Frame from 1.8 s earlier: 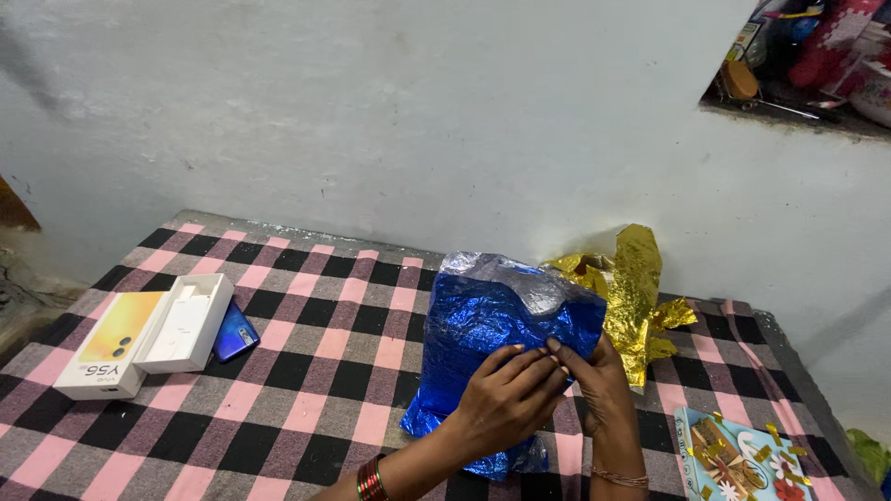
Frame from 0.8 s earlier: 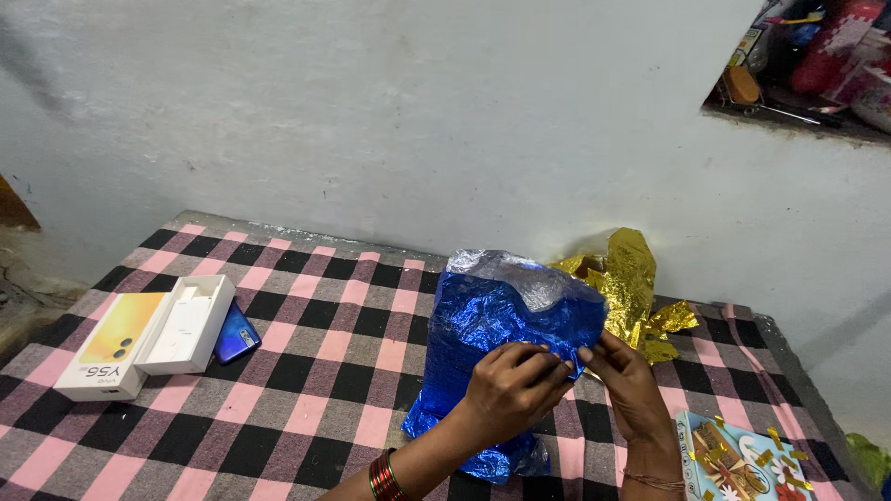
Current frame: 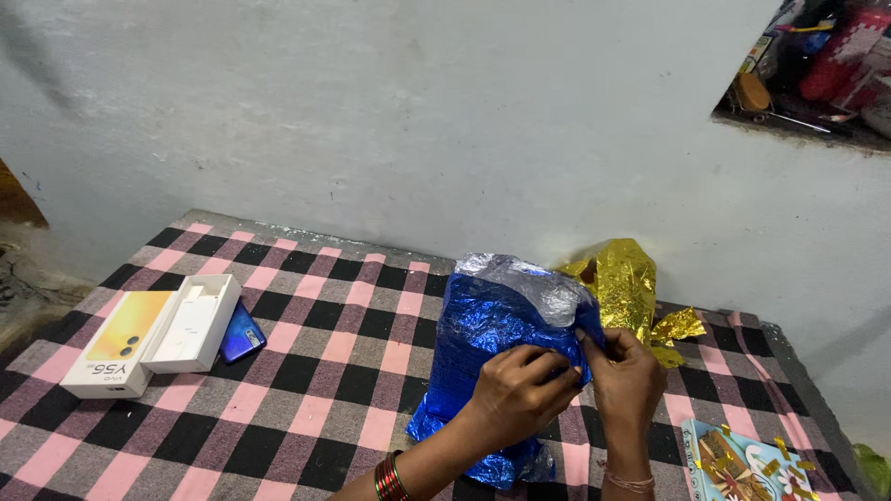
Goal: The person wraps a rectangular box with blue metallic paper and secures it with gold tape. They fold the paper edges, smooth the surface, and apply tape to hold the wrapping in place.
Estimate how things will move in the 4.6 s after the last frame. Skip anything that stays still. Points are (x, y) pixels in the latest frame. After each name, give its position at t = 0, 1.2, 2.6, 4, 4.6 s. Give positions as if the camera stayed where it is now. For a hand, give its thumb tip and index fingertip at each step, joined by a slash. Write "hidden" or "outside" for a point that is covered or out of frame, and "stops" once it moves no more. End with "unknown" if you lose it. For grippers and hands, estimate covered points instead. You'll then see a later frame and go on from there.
left hand: (576, 388)/(572, 375) (578, 388)/(574, 372) (576, 390)/(572, 372) (557, 305)/(567, 285) (576, 343)/(572, 330)
right hand: (583, 336)/(591, 340) (631, 349)/(637, 331) (593, 353)/(594, 335) (573, 366)/(568, 349) (599, 366)/(588, 337)

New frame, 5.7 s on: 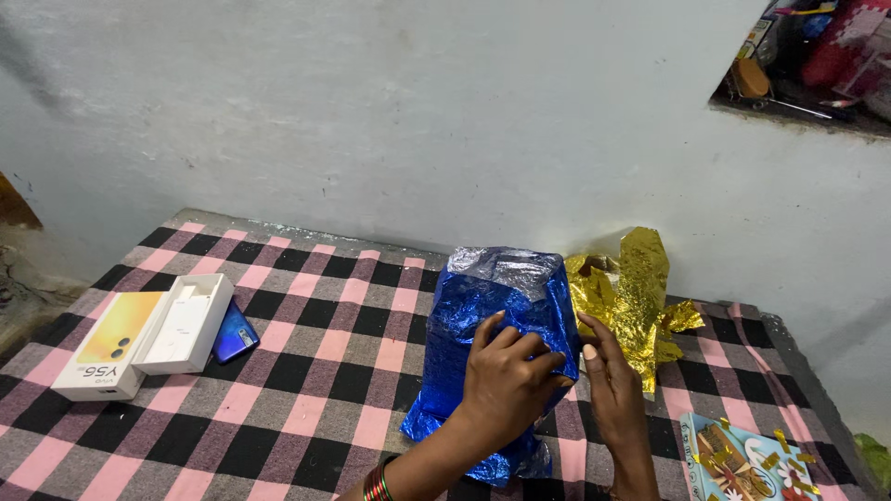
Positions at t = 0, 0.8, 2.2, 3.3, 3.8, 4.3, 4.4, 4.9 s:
left hand: (569, 383)/(564, 359) (561, 389)/(554, 353) (573, 302)/(541, 284) (436, 319)/(420, 298) (464, 314)/(442, 292) (468, 317)/(461, 288) (467, 321)/(460, 291) (481, 323)/(462, 290)
right hand: (589, 346)/(583, 316) (593, 341)/(583, 319) (560, 352)/(580, 317) (570, 347)/(588, 318) stops

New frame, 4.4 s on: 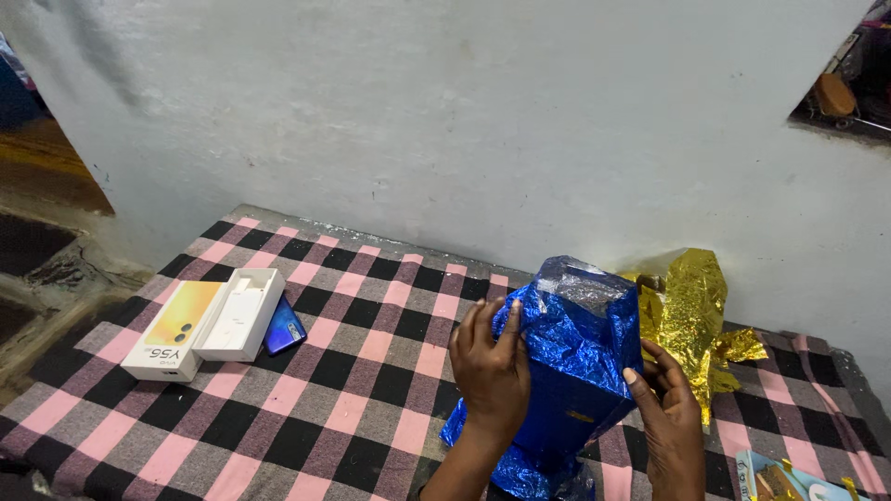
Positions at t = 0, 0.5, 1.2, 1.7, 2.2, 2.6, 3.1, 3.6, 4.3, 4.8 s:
left hand: (519, 336)/(514, 304) (534, 338)/(515, 303) (501, 237)/(539, 221) (524, 295)/(519, 277) (563, 246)/(576, 227) (516, 300)/(515, 289) (547, 317)/(551, 308) (543, 324)/(543, 316) (508, 302)/(508, 260) (529, 332)/(518, 296)

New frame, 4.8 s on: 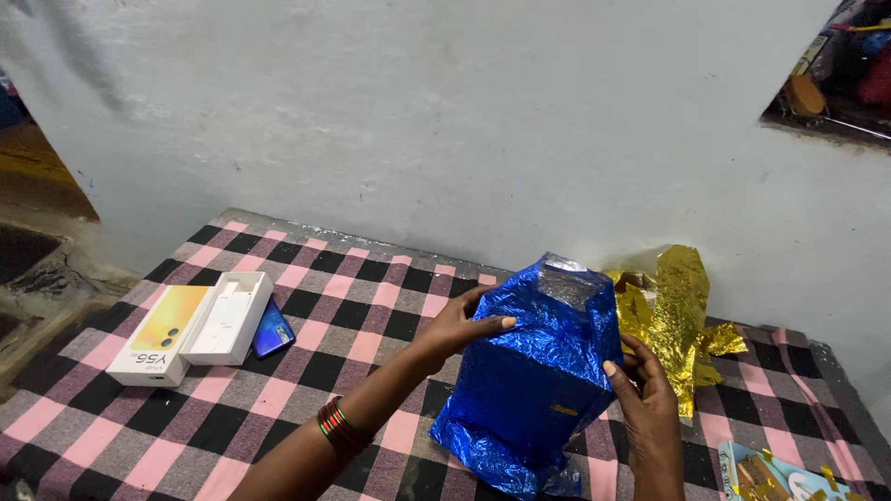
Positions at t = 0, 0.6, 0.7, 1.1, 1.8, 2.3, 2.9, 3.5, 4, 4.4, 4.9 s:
box wrapped in blue metallic paper: (533, 377) (528, 372) (527, 372) (525, 375) (522, 388) stops
left hand: (510, 328)/(501, 295) (511, 324)/(504, 296) (511, 323)/(507, 295) (512, 322)/(507, 295) (506, 314)/(504, 305) (502, 328)/(508, 331) (502, 341)/(506, 341) (510, 382)/(514, 379) (505, 378)/(505, 371) (515, 378)/(504, 358) (528, 359)/(508, 283)
right hand: (605, 366)/(621, 339) (596, 358)/(611, 332) (596, 355)/(607, 330) (595, 352)/(598, 334) (599, 352)/(594, 346) (606, 365)/(595, 361) stops

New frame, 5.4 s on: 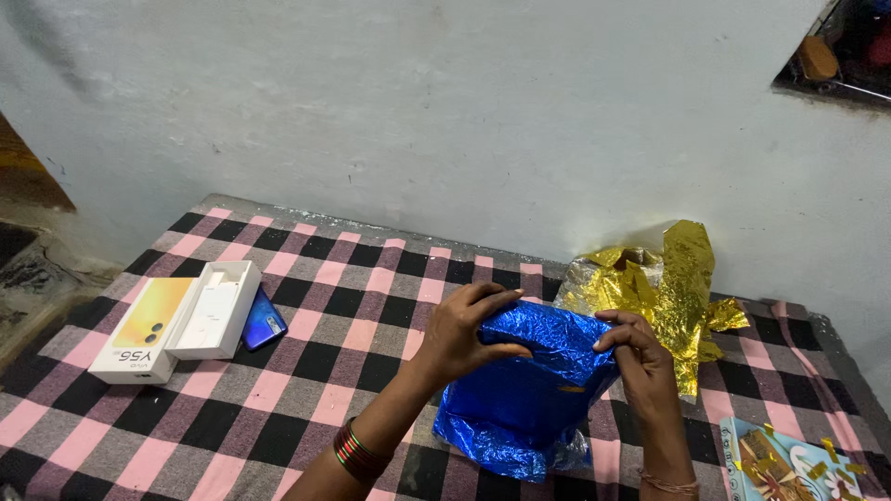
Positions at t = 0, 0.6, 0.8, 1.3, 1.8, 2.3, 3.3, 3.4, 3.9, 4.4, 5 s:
left hand: (529, 359)/(520, 293) (527, 367)/(519, 302) (528, 367)/(519, 307) (523, 367)/(514, 314) (522, 367)/(513, 313) (522, 368)/(513, 313) (521, 372)/(515, 317) (521, 372)/(516, 317) (518, 372)/(507, 302) (522, 350)/(474, 264) (524, 326)/(488, 258)
right hand: (612, 340)/(597, 348) (571, 368)/(596, 358) (568, 371)/(597, 362) (598, 389)/(620, 386) (575, 377)/(588, 384) (587, 386)/(590, 386) (584, 385)/(620, 384) (582, 384)/(615, 387) (583, 378)/(600, 389) (581, 357)/(613, 347) (578, 324)/(608, 276)

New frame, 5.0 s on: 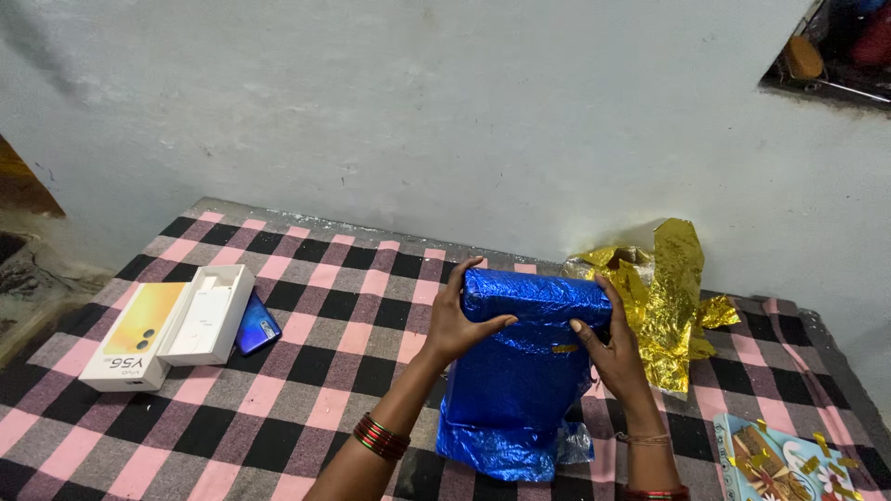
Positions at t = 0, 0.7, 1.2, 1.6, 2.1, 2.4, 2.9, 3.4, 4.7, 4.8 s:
box wrapped in blue metallic paper: (523, 365) (504, 416) (502, 425) (500, 414) stops
left hand: (517, 324)/(482, 257) (493, 345)/(454, 310) (496, 360)/(470, 313) (495, 359)/(495, 336) (486, 366)/(486, 347) (484, 365)/(482, 353) (506, 390)/(495, 347) (505, 408)/(498, 341) (512, 348)/(512, 340) (512, 346)/(511, 341)
right hand: (571, 322)/(600, 273) (542, 349)/(550, 333) (536, 368)/(551, 355) (534, 369)/(536, 352) (535, 371)/(530, 362) (535, 379)/(531, 369) (532, 372)/(531, 360) (519, 379)/(532, 344) (543, 378)/(536, 369) (535, 383)/(527, 370)

